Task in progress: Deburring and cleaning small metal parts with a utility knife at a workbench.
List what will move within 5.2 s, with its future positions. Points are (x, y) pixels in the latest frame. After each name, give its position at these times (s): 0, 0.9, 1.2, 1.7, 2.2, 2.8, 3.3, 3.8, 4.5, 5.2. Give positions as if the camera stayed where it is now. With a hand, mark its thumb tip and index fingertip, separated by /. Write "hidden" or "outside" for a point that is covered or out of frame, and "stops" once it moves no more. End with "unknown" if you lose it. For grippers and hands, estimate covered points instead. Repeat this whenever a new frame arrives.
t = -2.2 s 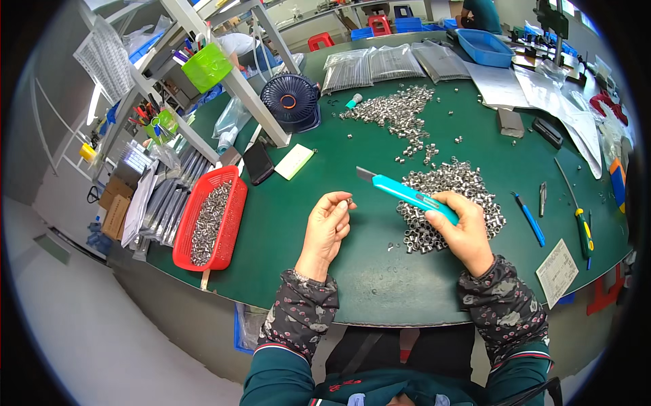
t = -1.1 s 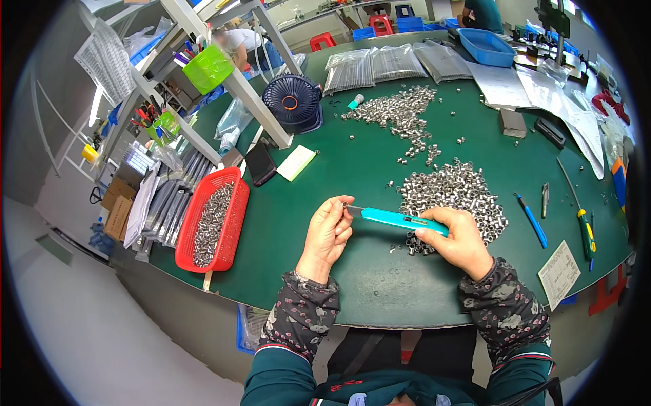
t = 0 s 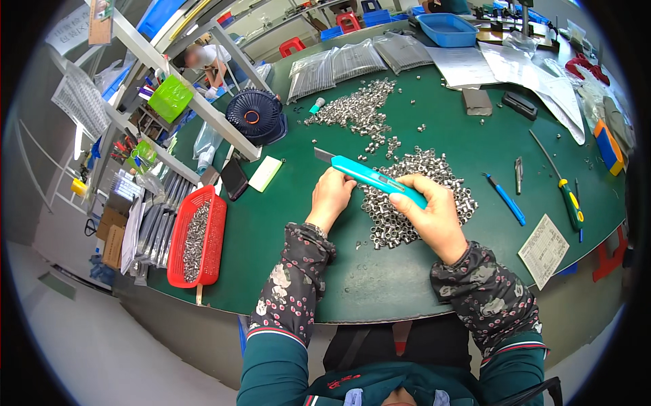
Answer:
teal utility knife: (372, 179) (362, 216) (363, 216) (364, 214) (363, 216) (365, 212) (364, 213) (362, 215) (363, 216) (372, 178)
left hand: (352, 183)/(347, 179) (304, 209)/(310, 202) (308, 209)/(312, 204) (308, 208)/(312, 201) (312, 210)/(313, 201) (309, 209)/(313, 203) (305, 208)/(313, 201) (309, 210)/(312, 202) (307, 210)/(318, 205) (360, 193)/(357, 184)
right hand: (391, 199)/(398, 187) (382, 228)/(388, 216) (383, 228)/(389, 218) (384, 227)/(389, 215) stops

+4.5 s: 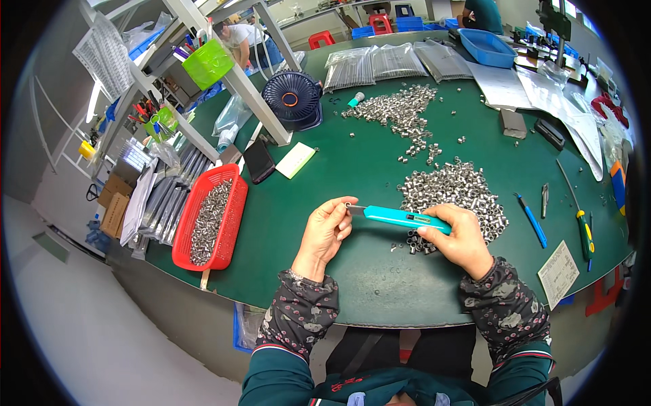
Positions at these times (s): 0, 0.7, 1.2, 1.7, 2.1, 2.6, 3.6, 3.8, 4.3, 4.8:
teal utility knife: (401, 218) (420, 181) (409, 199) (399, 220) (399, 222) (398, 221) (411, 213) (409, 200) (402, 215) (395, 225)
small silver metal part: hidden hidden (350, 197) (346, 204) stops
left hand: (341, 204)/(353, 200) (392, 195)/(390, 184) (344, 195)/(353, 190) (340, 206)/(344, 199) (342, 205)/(348, 201) (339, 203)/(349, 208) (337, 200)/(345, 203) (336, 199)/(343, 198) (334, 199)/(343, 203) (334, 197)/(345, 209)
right hand: (422, 231)/(426, 217) (437, 207)/(444, 194) (428, 219)/(431, 204) (420, 236)/(420, 220) (419, 237)/(421, 221) (421, 235)/(424, 218) (430, 227)/(427, 205) (433, 221)/(434, 197) (423, 233)/(426, 213) (417, 241)/(418, 222)

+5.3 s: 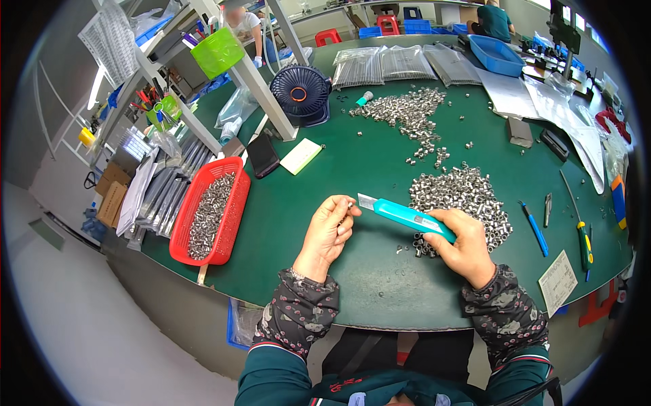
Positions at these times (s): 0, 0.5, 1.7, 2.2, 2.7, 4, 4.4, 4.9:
teal utility knife: (408, 217) hidden (422, 195) (415, 209) (408, 219) (407, 221) stops
left hand: (339, 197)/(351, 204) (342, 199)/(350, 196) (410, 249)/(409, 239) (356, 207)/(359, 202) (348, 201)/(354, 195) (352, 200)/(357, 195) (350, 199)/(360, 199) (347, 197)/(358, 208)

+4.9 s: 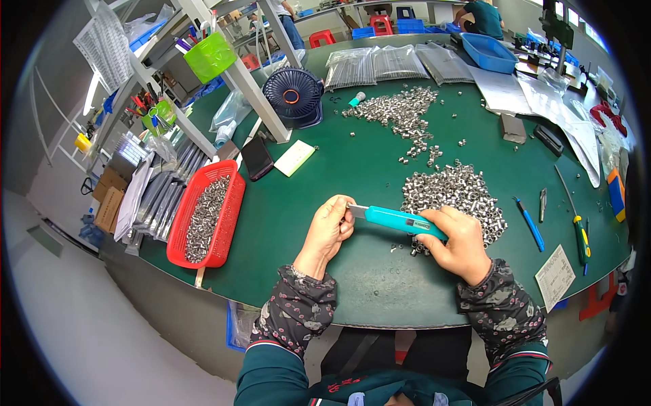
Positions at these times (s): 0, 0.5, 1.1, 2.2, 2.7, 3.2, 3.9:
teal utility knife: (399, 221) (416, 191) (411, 199) (403, 221) (406, 209) (403, 215) (403, 222)
small silver metal part: hidden hidden (377, 214) (352, 203) (347, 202) (349, 198) (350, 204)
left hand: (341, 196)/(353, 207) (382, 226)/(383, 226) (375, 217)/(376, 213) (345, 199)/(353, 202) (339, 194)/(353, 203) (341, 197)/(349, 195) (343, 197)/(353, 205)
right hand: (422, 238)/(426, 217) (435, 215)/(440, 195) (432, 222)/(437, 201) (422, 239)/(425, 220) (429, 228)/(432, 208) (424, 235)/(426, 215) (423, 239)/(423, 221)

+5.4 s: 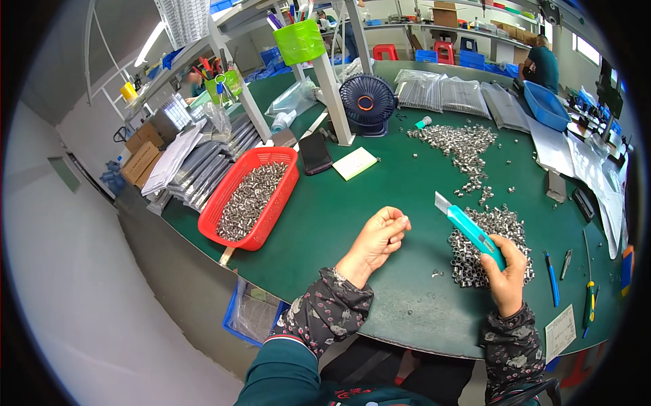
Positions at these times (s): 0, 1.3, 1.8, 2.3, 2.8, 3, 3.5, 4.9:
teal utility knife: (471, 231) (457, 237) (449, 243) (450, 245) (447, 246) (461, 233) (453, 240) (446, 248)
right hand: (480, 257)/(489, 241) (470, 262)/(476, 243) (464, 265)/(469, 247) (463, 266)/(467, 248) (463, 266)/(468, 248) (472, 259)/(480, 239) (466, 262)/(472, 246) (459, 268)/(462, 254)

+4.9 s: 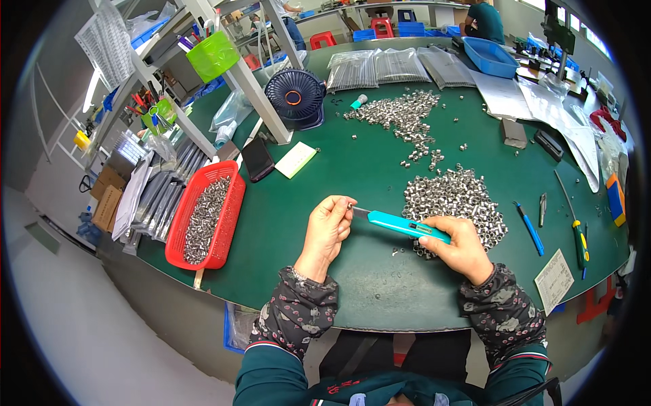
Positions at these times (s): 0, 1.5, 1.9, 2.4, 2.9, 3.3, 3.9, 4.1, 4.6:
teal utility knife: (403, 226) (409, 213) (404, 222) (403, 225) (427, 193) (421, 192) (415, 200) (408, 209) (402, 222)
small silver metal part: hidden hidden hidden hidden hidden hidden (369, 214) (351, 207) (348, 200)
left hand: (343, 197)/(352, 203) (340, 197)/(353, 204) (345, 200)/(353, 200) (345, 200)/(352, 200) (343, 200)/(351, 205) (400, 243)/(399, 237) (363, 213)/(363, 208) (345, 207)/(347, 202) (339, 198)/(350, 201)
right hand: (421, 244)/(422, 228) (426, 234)/(431, 215) (422, 240)/(425, 224) (422, 242)/(420, 232) (443, 219)/(449, 202) (436, 218)/(444, 197) (434, 223)/(438, 204) (428, 231)/(429, 207) (423, 238)/(419, 220)

